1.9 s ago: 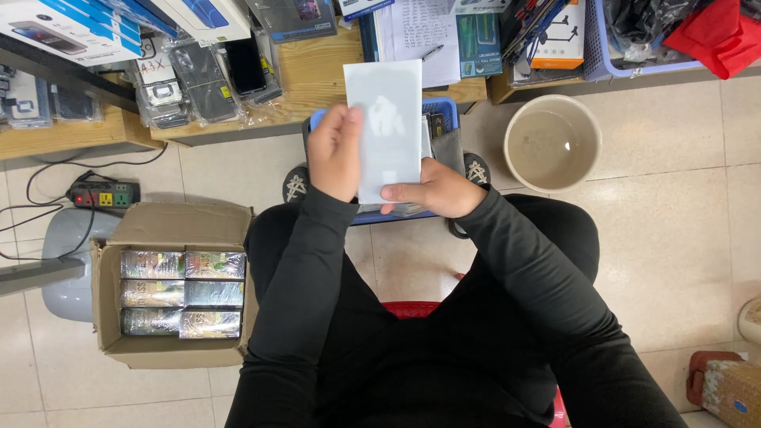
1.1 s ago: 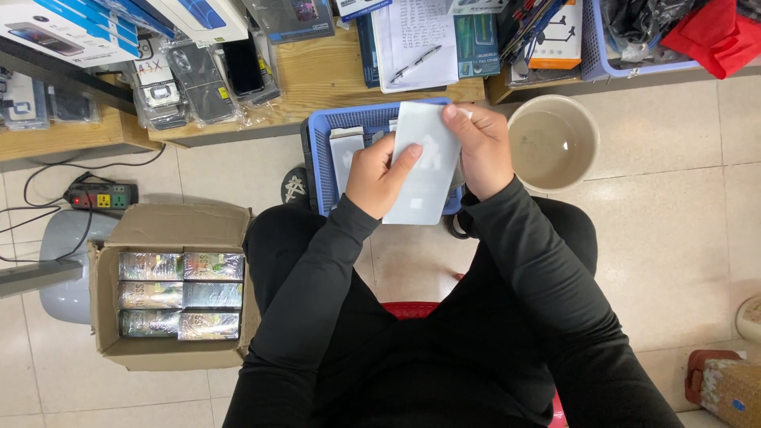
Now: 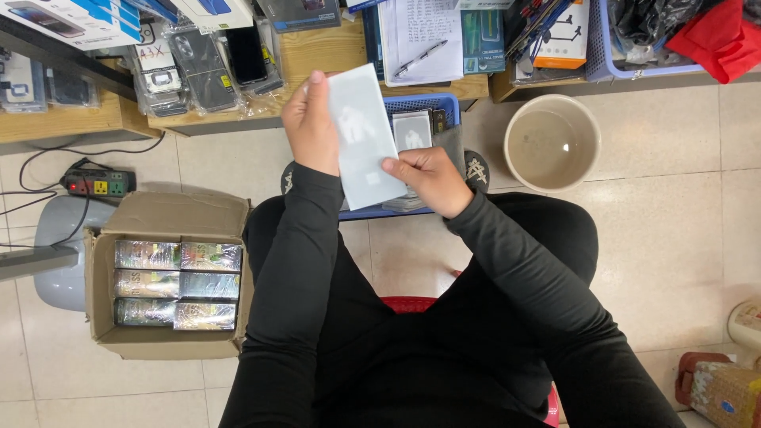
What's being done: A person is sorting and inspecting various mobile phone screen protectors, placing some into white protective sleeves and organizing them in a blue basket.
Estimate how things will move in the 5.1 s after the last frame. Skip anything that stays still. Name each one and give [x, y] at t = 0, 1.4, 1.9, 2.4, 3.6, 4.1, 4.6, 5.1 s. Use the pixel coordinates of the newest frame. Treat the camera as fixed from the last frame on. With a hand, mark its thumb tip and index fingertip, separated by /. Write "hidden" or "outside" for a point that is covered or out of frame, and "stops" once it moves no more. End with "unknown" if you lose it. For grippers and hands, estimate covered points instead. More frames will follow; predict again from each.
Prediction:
screen protector in white sleeve: [363, 137] [388, 77] [358, 126] [357, 149] [358, 156] stops
white protective sleeve: [413, 138] [413, 138] [413, 138] [413, 138] [432, 144] [415, 153] [474, 81] hidden
left hand: [318, 74]/[342, 86] [379, 113]/[372, 93] [350, 141]/[335, 128] [352, 174]/[333, 152] [416, 163]/[395, 160] [397, 169]/[385, 166] [394, 121]/[386, 119] [310, 106]/[395, 106]
right hand: [385, 162]/[409, 183] [412, 122]/[405, 146] [419, 127]/[415, 142] [416, 129]/[411, 130] [450, 115]/[446, 111] [451, 124]/[446, 109] [410, 146]/[412, 160] [372, 197]/[380, 214]

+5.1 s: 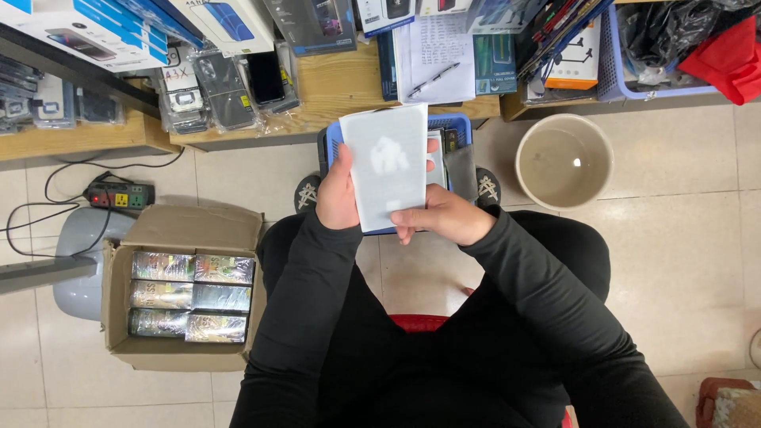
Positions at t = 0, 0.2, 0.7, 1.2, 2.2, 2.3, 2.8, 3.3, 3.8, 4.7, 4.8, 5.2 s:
white protective sleeve: hidden [424, 186] hidden [497, 196] [577, 248] [581, 244] [591, 276] [526, 186] [509, 171] [396, 136] [380, 132] [348, 139]
black gorilla-print screen protector: hidden hidden [400, 100] [381, 92] [557, 123] [545, 131] [460, 183] [443, 208] [423, 188] [377, 164] [373, 161] [371, 160]
left hand: [334, 133]/[414, 132] [343, 140]/[418, 132] [359, 147]/[438, 142] [346, 144]/[416, 134] [458, 215]/[511, 217] [455, 204]/[508, 213] [428, 173]/[485, 190] [413, 166]/[471, 185] [389, 158]/[450, 165] [336, 135]/[398, 121] [331, 134]/[395, 122] [326, 134]/[390, 122]
right hand: [389, 218]/[396, 234] [396, 224]/[404, 238] [407, 209]/[406, 208] [402, 212]/[400, 216] [653, 83]/[592, 50] [640, 86]/[579, 56] [530, 122]/[464, 100] [490, 139]/[438, 123] [461, 176]/[448, 116] [397, 259]/[369, 213] [393, 267]/[364, 224] [389, 280]/[360, 240]

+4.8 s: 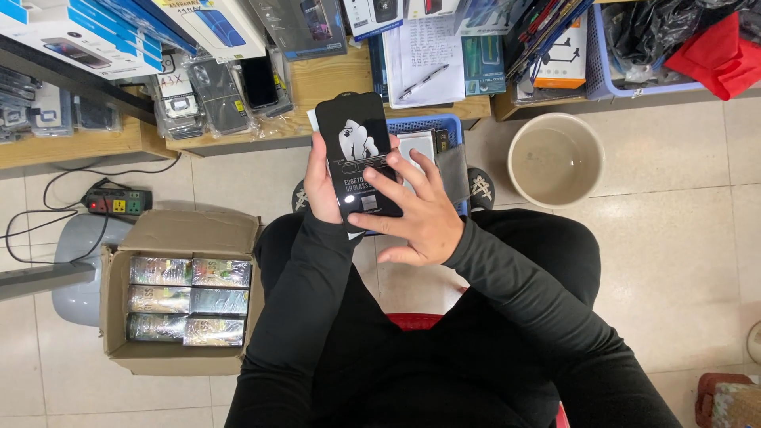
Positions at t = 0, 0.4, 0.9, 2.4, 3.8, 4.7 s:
white protective sleeve: [313, 121] [310, 121] [357, 137] [386, 149] [394, 156] [360, 138]
black gorilla-print screen protector: [358, 162] [357, 161] [393, 183] [412, 194] [413, 196] [399, 182]
left hand: [317, 136]/[379, 124] [313, 136]/[374, 124] [355, 144]/[410, 143] [383, 158]/[435, 168] [389, 164]/[438, 152] [364, 149]/[419, 143]
right hand: [378, 265]/[350, 223] [375, 277]/[345, 239] [410, 223]/[382, 181] [440, 184]/[425, 122] [426, 196]/[415, 136] [440, 183]/[424, 124]

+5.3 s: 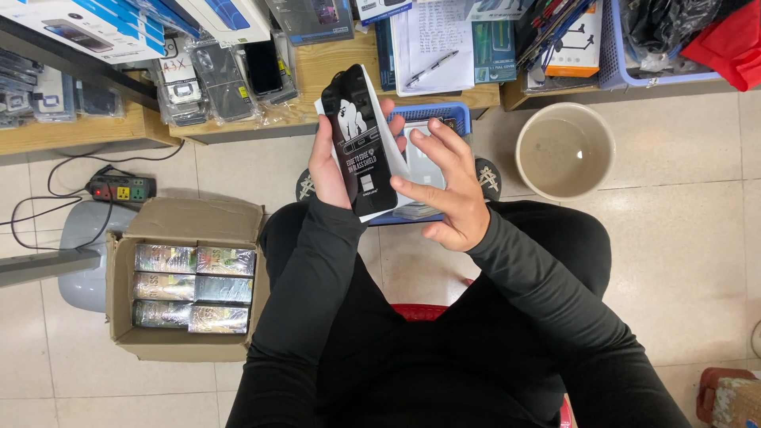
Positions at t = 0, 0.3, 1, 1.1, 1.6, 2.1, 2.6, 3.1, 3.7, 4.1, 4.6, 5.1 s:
white protective sleeve: [386, 147] [386, 160] [364, 203] [365, 204] [363, 204] [345, 157] [403, 182] [411, 160] [400, 150] stops
black gorilla-print screen protector: [359, 141] [352, 137] [353, 141] [348, 140] [353, 140] [373, 145] [422, 178] [428, 168] [462, 151] [462, 158] [460, 159] [453, 160]
left hand: [324, 112]/[374, 102] [316, 116]/[359, 92] [288, 104]/[359, 79] [283, 106]/[357, 80] [285, 109]/[356, 83] [344, 125]/[348, 81] [421, 164]/[418, 104] [445, 181]/[411, 98] [419, 151]/[392, 99] [418, 149]/[399, 97] [415, 146]/[395, 98] [414, 137]/[392, 93]
right hand: [428, 241]/[391, 184] [429, 248]/[392, 194] [407, 244]/[381, 192] [414, 237]/[391, 183] [406, 249]/[381, 196] [405, 252]/[373, 206] [441, 200]/[412, 149] [438, 163]/[441, 99] [518, 98]/[457, 64] [520, 106]/[457, 73] [516, 105]/[452, 75] [511, 99]/[447, 75]

